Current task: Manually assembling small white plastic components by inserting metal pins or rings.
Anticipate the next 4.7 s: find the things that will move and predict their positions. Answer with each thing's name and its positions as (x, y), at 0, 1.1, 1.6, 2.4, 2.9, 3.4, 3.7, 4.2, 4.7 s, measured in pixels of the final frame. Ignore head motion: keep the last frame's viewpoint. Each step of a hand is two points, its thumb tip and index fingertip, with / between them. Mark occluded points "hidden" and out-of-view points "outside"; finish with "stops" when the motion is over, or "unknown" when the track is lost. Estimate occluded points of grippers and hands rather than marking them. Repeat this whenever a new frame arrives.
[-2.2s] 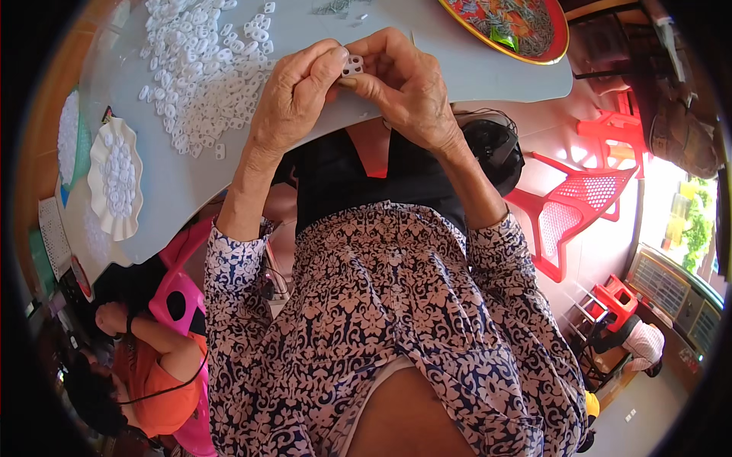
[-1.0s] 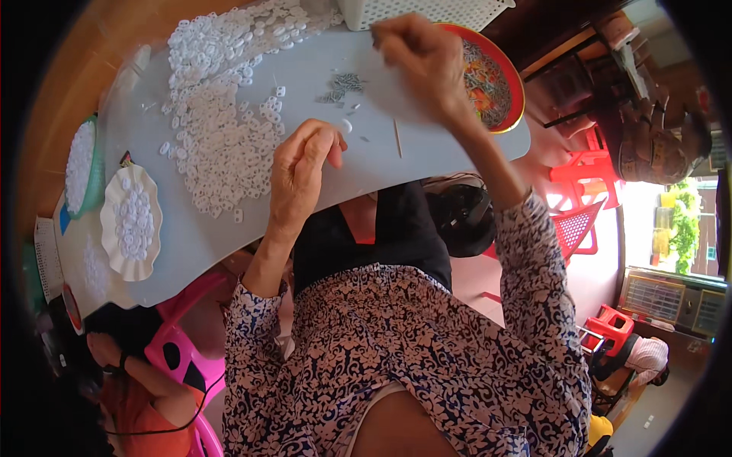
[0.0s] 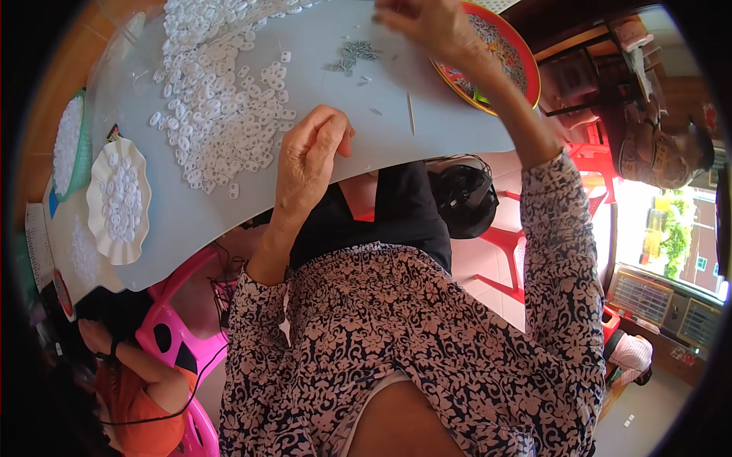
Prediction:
flat white plastic insert: hidden (309, 72) (324, 91) (334, 105) (336, 108) (342, 111) (345, 111) (349, 116) (350, 119)
small metal pin: hidden hidden hidden (366, 76) (357, 94) (349, 102) (349, 102) hidden hidden
left hand: (339, 118)/(345, 133) (294, 96)/(317, 106) (313, 96)/(328, 98) (327, 106)/(342, 117) (331, 109)/(343, 118) (338, 111)/(348, 119) (339, 111)/(351, 117) (348, 117)/(353, 125) (348, 117)/(352, 127)
right hand: (384, 16)/(385, 10) (319, 69)/(313, 64) (338, 93)/(332, 88) (386, 99)/(389, 97) (368, 105)/(375, 103) (360, 100)/(353, 89) (362, 97)/(356, 84) (363, 107)/(359, 86) (364, 109)/(355, 100)

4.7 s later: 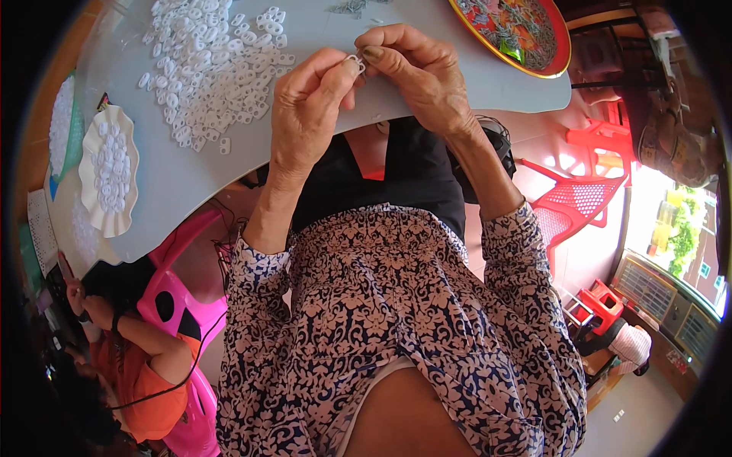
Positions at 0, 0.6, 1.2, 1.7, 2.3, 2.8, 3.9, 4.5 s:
flat white plastic insert: (355, 64) (357, 63) (364, 62) (362, 61) (361, 61) (359, 57) (362, 52) (368, 43)
white oval plastic shell: hidden hidden hidden hidden hidden hidden (275, 28) (320, 38)
left hand: (352, 62)/(357, 74) (353, 61)/(360, 78) (361, 60)/(366, 72) (361, 61)/(365, 75) (359, 60)/(364, 73) (354, 57)/(362, 70) (267, 35)/(276, 22) (319, 44)/(323, 40)
right hand: (371, 53)/(361, 44) (370, 49)/(362, 52) (370, 46)/(366, 59) (371, 45)/(369, 62) (365, 48)/(366, 63) (375, 42)/(367, 53) (369, 47)/(364, 52) (375, 43)/(361, 40)

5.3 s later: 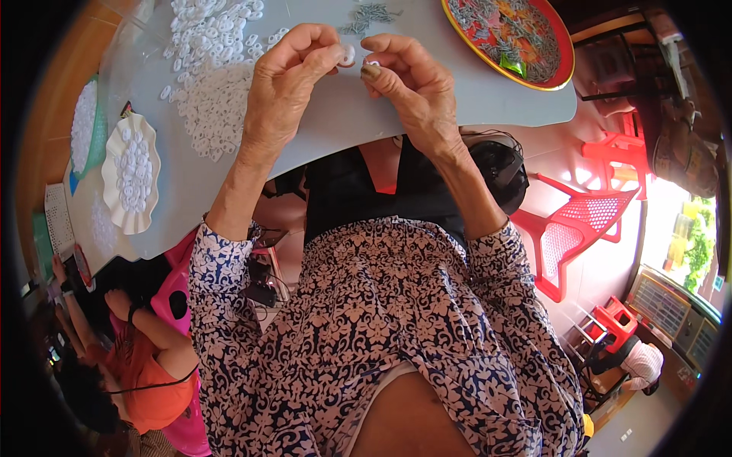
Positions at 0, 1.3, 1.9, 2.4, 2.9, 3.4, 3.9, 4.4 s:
white oval plastic shell: (347, 55) (363, 56) (362, 56) (365, 64) (363, 62) (362, 70) stops
left hand: (334, 50)/(341, 41) (352, 51)/(358, 45) (350, 55)/(349, 68) (352, 59)/(347, 71) stops
right hand: (366, 70)/(362, 49) (366, 71)/(367, 46) (365, 73)/(367, 46) (361, 77)/(362, 55) (361, 78)/(361, 55) (355, 84)/(360, 59) (356, 84)/(362, 64) (357, 84)/(367, 68)

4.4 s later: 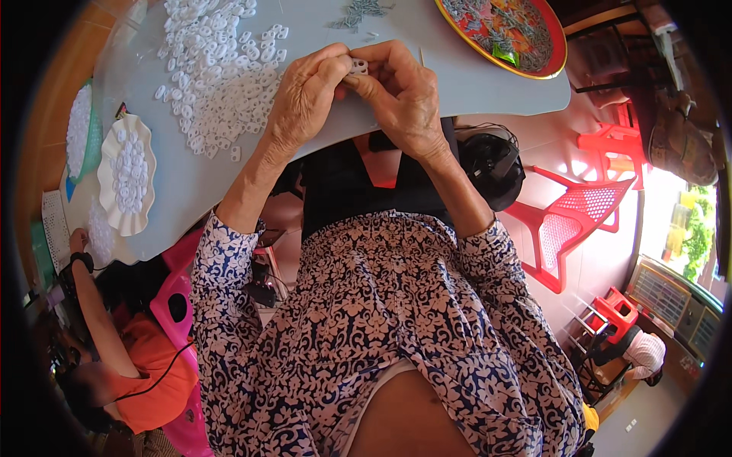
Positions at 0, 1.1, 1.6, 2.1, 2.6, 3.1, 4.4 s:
left hand: (342, 57)/(338, 69) (346, 64)/(342, 74) (344, 55)/(347, 72) (354, 58)/(355, 66) (341, 85)/(340, 96) (340, 89)/(344, 103) (359, 95)/(361, 103)
right hand: (350, 77)/(359, 61) (351, 83)/(359, 68) (376, 63)/(354, 54) (366, 64)/(362, 60) outside outside (277, 45)/(276, 42)

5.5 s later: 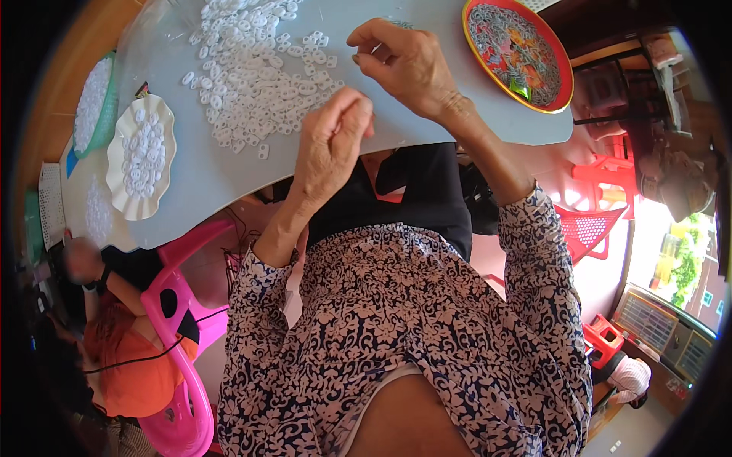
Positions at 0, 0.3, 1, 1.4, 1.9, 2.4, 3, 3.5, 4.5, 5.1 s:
flat white plastic insert: hidden hidden hidden hidden hidden hidden hidden (351, 58) (371, 84) (378, 92)
left hand: (361, 98)/(362, 110) (362, 101)/(363, 113) (364, 109)/(362, 118) (368, 109)/(368, 118) (366, 114)/(365, 120) (364, 111)/(362, 115) (363, 112)/(361, 115) (348, 87)/(352, 100) (371, 88)/(372, 91) (375, 90)/(377, 91)
right hand: (364, 57)/(358, 41) (345, 66)/(337, 54) (324, 31)/(316, 31) (327, 28)/(320, 28) (332, 39)/(325, 35) (346, 34)/(341, 34) (326, 47)/(324, 41) (358, 67)/(357, 62) (383, 89)/(378, 84) (409, 45)/(403, 37)

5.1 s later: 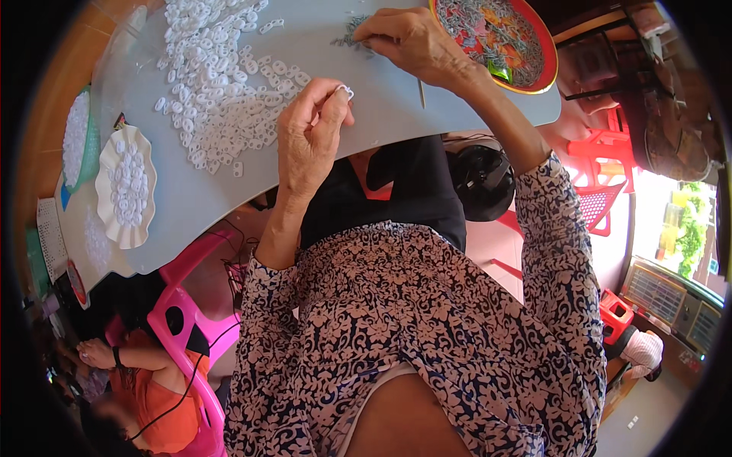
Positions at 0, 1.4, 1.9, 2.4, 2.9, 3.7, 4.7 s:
left hand: (341, 91)/(344, 91) (336, 88)/(342, 95) (344, 84)/(349, 91) (347, 87)/(351, 96) (350, 88)/(352, 96) (354, 91)/(357, 94) (319, 94)/(322, 89)
right hand: (374, 38)/(367, 31) (356, 74)/(345, 72) (359, 73)/(351, 65) (357, 80)/(350, 80) (360, 80)/(355, 67) (367, 72)/(357, 78) (370, 66)/(362, 70)

